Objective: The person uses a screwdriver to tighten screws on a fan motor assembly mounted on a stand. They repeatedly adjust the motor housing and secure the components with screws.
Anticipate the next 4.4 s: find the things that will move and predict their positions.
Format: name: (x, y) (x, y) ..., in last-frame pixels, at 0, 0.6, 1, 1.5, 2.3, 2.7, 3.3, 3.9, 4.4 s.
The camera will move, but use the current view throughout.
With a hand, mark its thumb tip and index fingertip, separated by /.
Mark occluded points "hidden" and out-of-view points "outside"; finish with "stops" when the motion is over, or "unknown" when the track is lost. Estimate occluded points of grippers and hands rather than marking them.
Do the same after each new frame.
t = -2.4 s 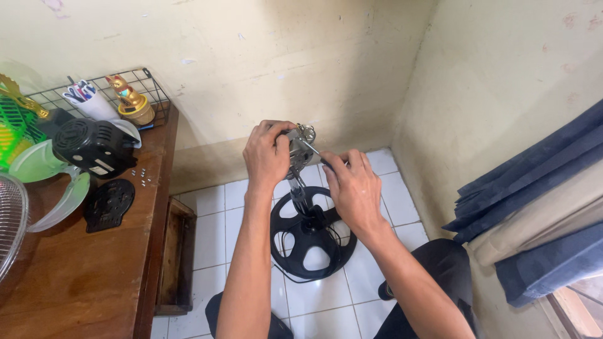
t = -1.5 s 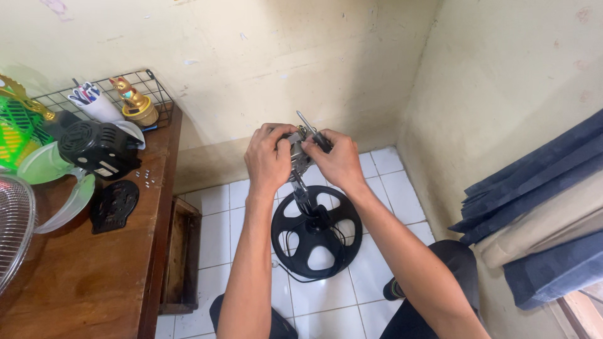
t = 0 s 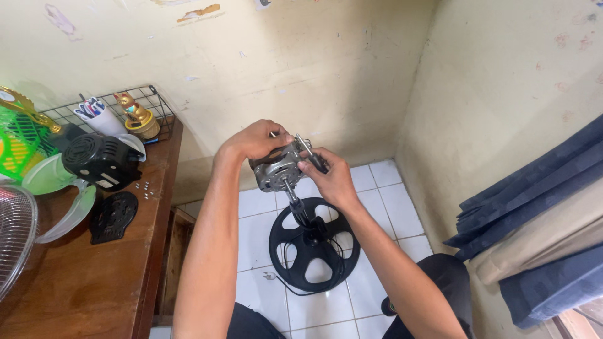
black-handled screwdriver: (314, 157) (344, 177) (364, 228) (334, 282) (341, 290) (343, 288) (343, 287) (367, 245) (325, 148)
small silver nut: hidden (258, 125) (250, 214) (288, 290) (315, 298) (319, 299) (319, 298) (294, 292) (291, 278)
left hand: (292, 140)/(286, 143) (252, 120)/(264, 125) (242, 214)/(250, 211) (287, 296)/(285, 289) (315, 301)/(311, 294) (320, 303)/(314, 297) (320, 304)/(317, 296) (291, 295)/(299, 290) (288, 280)/(296, 278)
right hand: (300, 165)/(301, 158) (328, 181)/(327, 174) (350, 232)/(344, 225) (313, 294)/(312, 286) (319, 298)/(320, 294) (325, 299)/(325, 301) (325, 294)/(326, 301) (341, 246)/(341, 245) (306, 154)/(310, 150)

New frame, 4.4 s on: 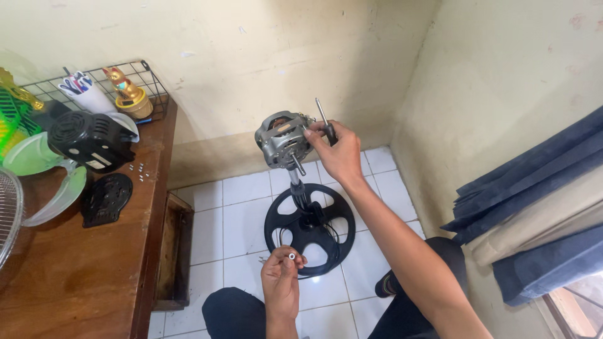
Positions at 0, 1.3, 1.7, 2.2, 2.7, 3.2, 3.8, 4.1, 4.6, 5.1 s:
black-handled screwdriver: (328, 127) (357, 240) (360, 269) (365, 290) (365, 290) (354, 278) (353, 272) (353, 271) (363, 272) (364, 273)
small silver nut: (291, 256) (299, 253) (311, 273) (319, 289) (320, 288) (317, 283) (319, 280) stops
silver screw: hidden (322, 242) (323, 272) (328, 290) (328, 289) (324, 282) (325, 279) stops
left hand: (289, 258)/(296, 256) (300, 257)/(294, 253) (315, 281)/(309, 271) (323, 298)/(316, 286) (323, 296)/(316, 286) (318, 291)/(313, 283) (321, 287)/(316, 280) (321, 286)/(316, 278) (315, 283)/(310, 275) (319, 283)/(316, 272)
right hand: (309, 133)/(313, 129) (330, 244)/(329, 239) (334, 274)/(333, 267) (336, 292)/(339, 280) (337, 294)/(338, 280) (332, 283)/(334, 275) (333, 276)/(335, 277) (335, 276)/(337, 278) (332, 285)/(330, 270) (332, 279)/(331, 271)

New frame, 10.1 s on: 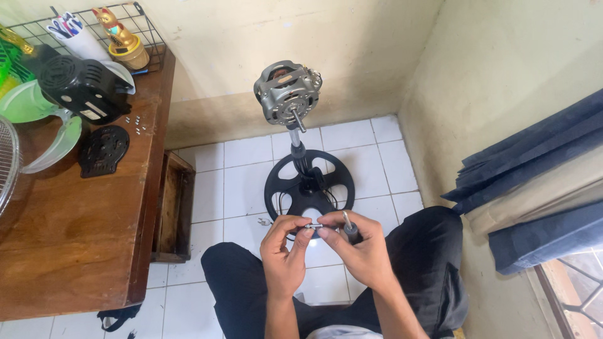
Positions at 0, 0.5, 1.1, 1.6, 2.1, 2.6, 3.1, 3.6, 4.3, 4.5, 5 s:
black-handled screwdriver: (351, 229) (348, 224) (346, 225) (347, 228) (342, 224) (292, 201) (181, 167) (136, 133) (140, 129) stops
small silver nut: (308, 226) (309, 229) (310, 230) (311, 228) (307, 216) (252, 201) (165, 183) (117, 146) (122, 132) stops
silver screw: (315, 226) (315, 228) (315, 230) (314, 228) (309, 219) (257, 204) (166, 180) (123, 144) (122, 130) stops
left hand: (313, 229)/(309, 222) (314, 232)/(310, 225) (315, 233)/(312, 226) (314, 232)/(312, 224) (303, 219)/(306, 215) (251, 205)/(252, 200) (159, 187)/(156, 186) (113, 150)/(108, 149) (120, 133)/(115, 134) (120, 133)/(113, 133) (115, 135)/(111, 133)
right hand: (323, 232)/(322, 221) (326, 225)/(322, 221) (324, 222)/(323, 229) (323, 231)/(321, 229) (315, 226)/(313, 226) (264, 206)/(266, 199) (166, 183)/(161, 175) (123, 144)/(125, 141) (131, 136)/(130, 130) (137, 138)/(133, 131) (138, 139)/(133, 131)

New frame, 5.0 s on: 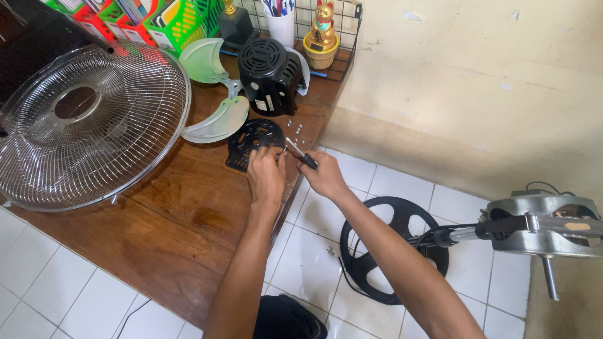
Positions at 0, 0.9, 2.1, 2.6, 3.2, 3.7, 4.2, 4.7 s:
black-handled screwdriver: (305, 157) (351, 225) outside outside (592, 322) (582, 312) (572, 300) (579, 304)
metal fan motor: (541, 224) (541, 224) (523, 224) (520, 222) (514, 220) (516, 221) (521, 225) (521, 226)
left hand: (284, 155)/(280, 150) (286, 218)/(279, 206) (543, 273)/(539, 208) (552, 273)/(532, 233) (536, 271)/(523, 234) (536, 270)/(526, 236) (549, 278)/(532, 241) (551, 276)/(534, 243)
right hand: (300, 166)/(297, 153) (337, 234)/(334, 216) outside outside/(595, 324) (591, 334)/(580, 300) (584, 322)/(570, 291) (586, 304)/(545, 299) (587, 317)/(581, 325)

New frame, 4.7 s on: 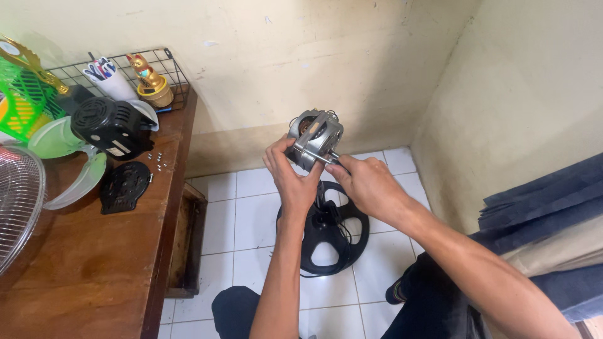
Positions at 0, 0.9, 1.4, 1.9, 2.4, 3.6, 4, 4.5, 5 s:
black-handled screwdriver: (330, 163) (329, 165) (325, 162) (338, 158) (339, 162) (337, 168) stops
right hand: (331, 167)/(343, 176) (331, 175)/(345, 171) (326, 159)/(345, 186) (330, 161)/(355, 165) (332, 169)/(355, 167) (333, 173)/(337, 158) (345, 169)/(344, 163) (337, 178)/(336, 159) (340, 171)/(343, 165)

